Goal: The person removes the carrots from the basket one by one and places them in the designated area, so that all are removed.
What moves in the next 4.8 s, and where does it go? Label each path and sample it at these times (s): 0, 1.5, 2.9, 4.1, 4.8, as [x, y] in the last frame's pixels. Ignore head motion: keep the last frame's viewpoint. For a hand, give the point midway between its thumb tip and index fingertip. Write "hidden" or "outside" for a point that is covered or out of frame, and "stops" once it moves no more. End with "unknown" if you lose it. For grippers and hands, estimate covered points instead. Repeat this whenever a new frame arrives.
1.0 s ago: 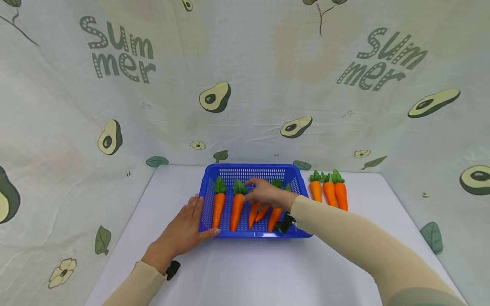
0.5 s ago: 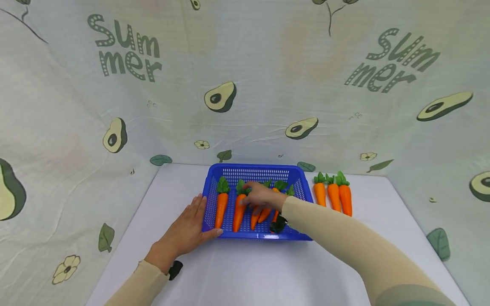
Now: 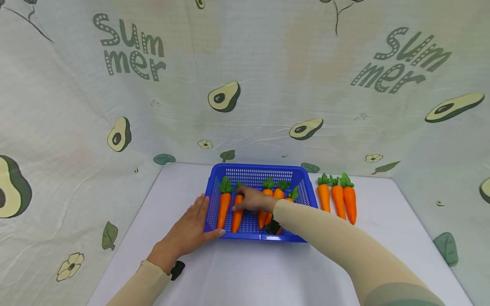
orange carrot with green leaves: [238, 210] [252, 187] [303, 177] [360, 179] [371, 192]
right hand: [235, 203] [251, 179] [304, 169] [364, 170] [377, 186]

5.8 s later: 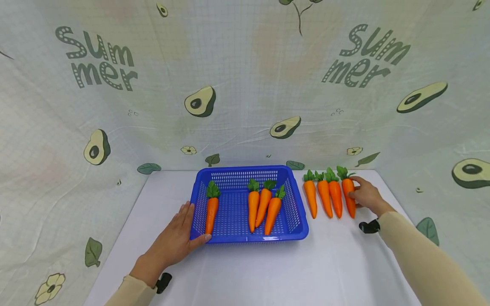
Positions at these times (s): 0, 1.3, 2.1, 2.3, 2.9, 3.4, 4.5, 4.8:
right hand: [355, 189] [355, 191] [353, 183] [345, 178] [277, 178] [226, 200] [209, 207] [202, 206]

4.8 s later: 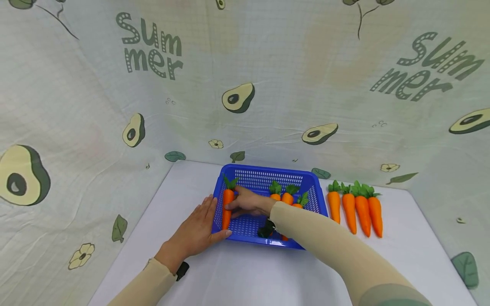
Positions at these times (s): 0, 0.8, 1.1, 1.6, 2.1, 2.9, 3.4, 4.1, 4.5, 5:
orange carrot with green leaves: [228, 204] [263, 188] [278, 186] [309, 184] [348, 194] [364, 232] [362, 247] [365, 252] [368, 252] [369, 265]
right hand: [225, 201] [262, 181] [280, 178] [312, 176] [349, 185] [362, 225] [358, 239] [357, 243] [358, 242] [363, 238]

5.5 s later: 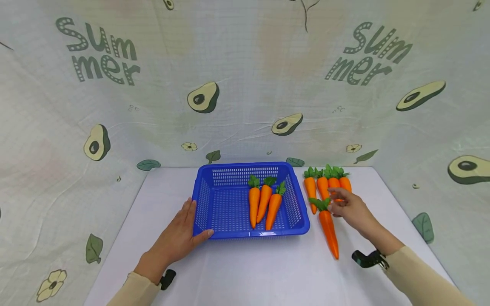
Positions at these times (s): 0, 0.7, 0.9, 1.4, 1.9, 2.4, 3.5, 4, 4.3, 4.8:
orange carrot with green leaves: [253, 201] [253, 201] [253, 201] [249, 202] [243, 206] [237, 199] [248, 182] [263, 179] [274, 177] [299, 177]
right hand: [331, 200] [269, 185] [260, 188] [251, 192] [241, 201] [235, 193] [249, 176] [265, 172] [278, 169] [303, 169]

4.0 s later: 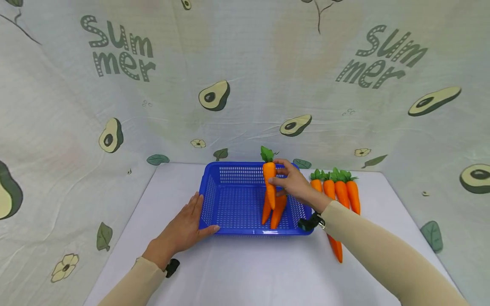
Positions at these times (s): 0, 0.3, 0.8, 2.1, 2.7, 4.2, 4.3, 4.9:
orange carrot with green leaves: [269, 178] [281, 177] [305, 178] [353, 221] [350, 229] [342, 212] stops
right hand: [272, 171] [284, 169] [309, 170] [356, 215] [352, 222] [343, 188] [333, 180] [276, 176]

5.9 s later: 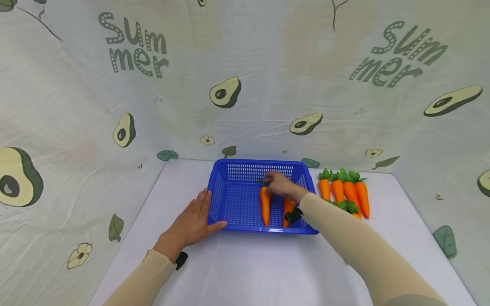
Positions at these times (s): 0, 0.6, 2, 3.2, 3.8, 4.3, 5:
orange carrot with green leaves: [265, 201] [255, 204] [266, 181] [325, 176] [356, 188] [371, 208] [378, 227]
right hand: [267, 185] [252, 199] [267, 176] [328, 169] [359, 181] [375, 202] [383, 221]

